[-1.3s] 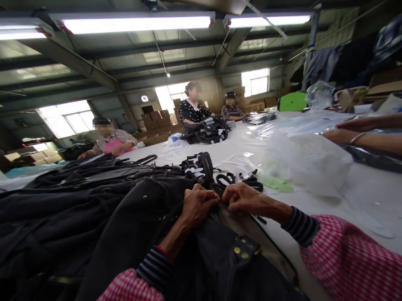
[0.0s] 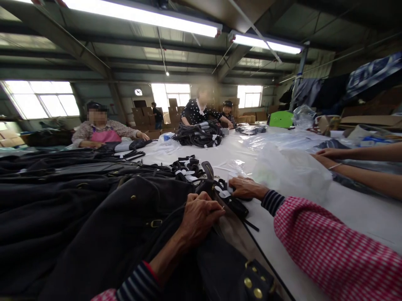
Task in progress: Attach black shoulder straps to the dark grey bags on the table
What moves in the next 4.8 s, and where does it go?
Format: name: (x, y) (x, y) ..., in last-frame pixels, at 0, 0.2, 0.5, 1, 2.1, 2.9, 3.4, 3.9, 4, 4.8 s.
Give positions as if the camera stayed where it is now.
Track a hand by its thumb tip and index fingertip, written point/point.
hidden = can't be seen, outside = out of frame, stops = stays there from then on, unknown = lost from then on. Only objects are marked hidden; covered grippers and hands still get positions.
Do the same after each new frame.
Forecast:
dark grey bag with brass buckles: (166, 247) (164, 249) (167, 252) (170, 248) (169, 255) (164, 259) (165, 260) (167, 256) stops
bundled black shoulder strap with white wrap: (231, 187) (230, 185) (240, 179) (282, 239) (321, 269) (282, 266) (282, 265) (280, 266) (279, 265) (273, 257)
left hand: (226, 213)/(223, 219) (224, 210)/(222, 218) (222, 209)/(220, 216) (230, 220)/(226, 224) (231, 221)/(228, 227) (228, 222)/(223, 232) (230, 223)/(224, 232) (228, 221)/(224, 232) (230, 221)/(226, 231) (229, 212)/(228, 218)
right hand: (236, 193)/(233, 192) (234, 190)/(229, 186) (251, 178)/(247, 175) (309, 242)/(282, 234) (277, 223)/(262, 219) (235, 215)/(230, 206) (236, 224)/(233, 208) (235, 226)/(228, 219) (236, 222)/(230, 219) (232, 208)/(230, 205)

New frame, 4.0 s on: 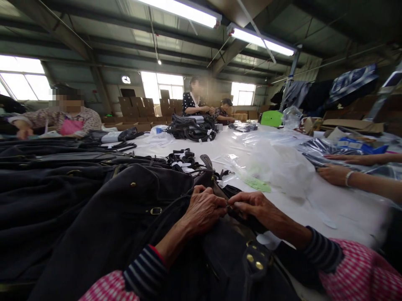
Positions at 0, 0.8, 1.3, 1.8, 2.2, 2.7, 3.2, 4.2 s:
dark grey bag with brass buckles: (166, 240) (167, 238) (167, 241) (168, 242) (168, 242) (170, 228) (176, 188) (180, 248)
bundled black shoulder strap with white wrap: (271, 242) (266, 236) (265, 237) (265, 237) (265, 237) (259, 237) (254, 229) (277, 242)
left hand: (227, 208)/(223, 217) (227, 199)/(225, 205) (224, 200)/(225, 204) (224, 201)/(225, 205) (225, 200)/(224, 205) (223, 196)/(222, 204) (223, 198)/(219, 200) (218, 223)/(221, 229)
right hand: (233, 208)/(227, 206) (230, 195)/(227, 194) (227, 199)/(224, 200) (226, 199)/(224, 200) (226, 198)/(226, 200) (224, 196)/(226, 198) (233, 197)/(231, 193) (273, 235)/(259, 222)

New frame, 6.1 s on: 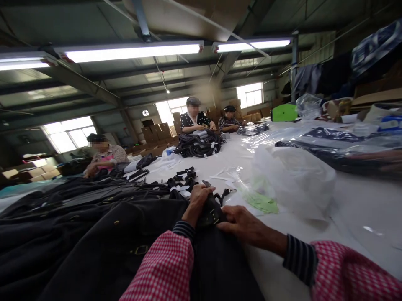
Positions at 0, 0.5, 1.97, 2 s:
dark grey bag with brass buckles: (160, 263) (156, 257) (157, 275) (157, 276)
left hand: (213, 184)/(211, 185) (203, 178)/(202, 185) (242, 225)/(239, 219) (253, 245)/(249, 237)
right hand: (220, 220)/(227, 222) (209, 196)/(203, 192) (242, 249)/(245, 257) (240, 245)/(244, 253)

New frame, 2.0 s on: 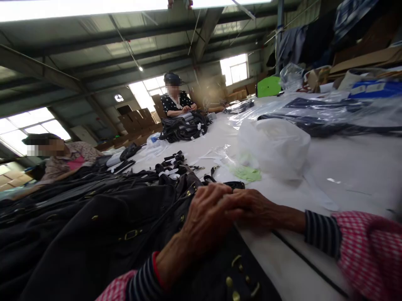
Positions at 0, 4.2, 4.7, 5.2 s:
dark grey bag with brass buckles: (151, 255) (145, 285) (144, 278) (144, 263)
left hand: (237, 211)/(233, 205) outside unknown
right hand: (227, 213)/(231, 219) (282, 271)/(287, 281) (255, 230)/(255, 236) (254, 236)/(258, 241)

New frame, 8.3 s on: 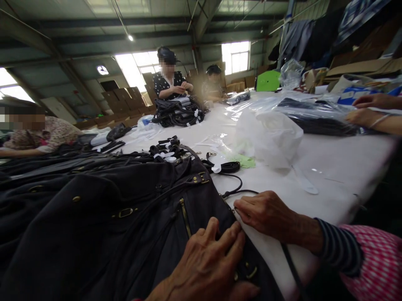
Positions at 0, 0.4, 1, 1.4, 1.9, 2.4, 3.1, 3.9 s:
dark grey bag with brass buckles: (138, 241) (136, 243) (136, 243) (134, 241) (141, 240) (139, 241) (150, 239) (146, 241)
left hand: (249, 298)/(245, 234) (243, 290)/(245, 249) (232, 283)/(238, 248) (237, 267)/(238, 244) (222, 235)/(235, 236) (202, 256)/(216, 262) (228, 213)/(223, 189) (217, 215)/(215, 189)
right hand: (240, 208)/(243, 215) (239, 208)/(241, 214) (236, 205)/(235, 208) (237, 207)/(231, 208) (230, 205)/(233, 210) (225, 196)/(228, 200) (231, 200)/(223, 193) (238, 210)/(236, 213)

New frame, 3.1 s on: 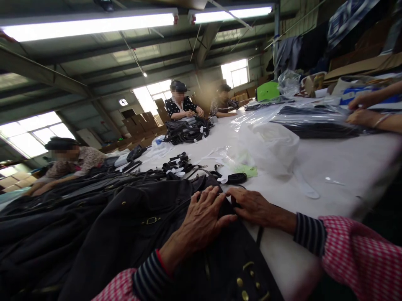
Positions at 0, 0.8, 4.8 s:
left hand: (232, 220)/(227, 199) (224, 223)/(220, 199) unknown
right hand: (236, 209)/(228, 202) (243, 217)/(240, 220) unknown

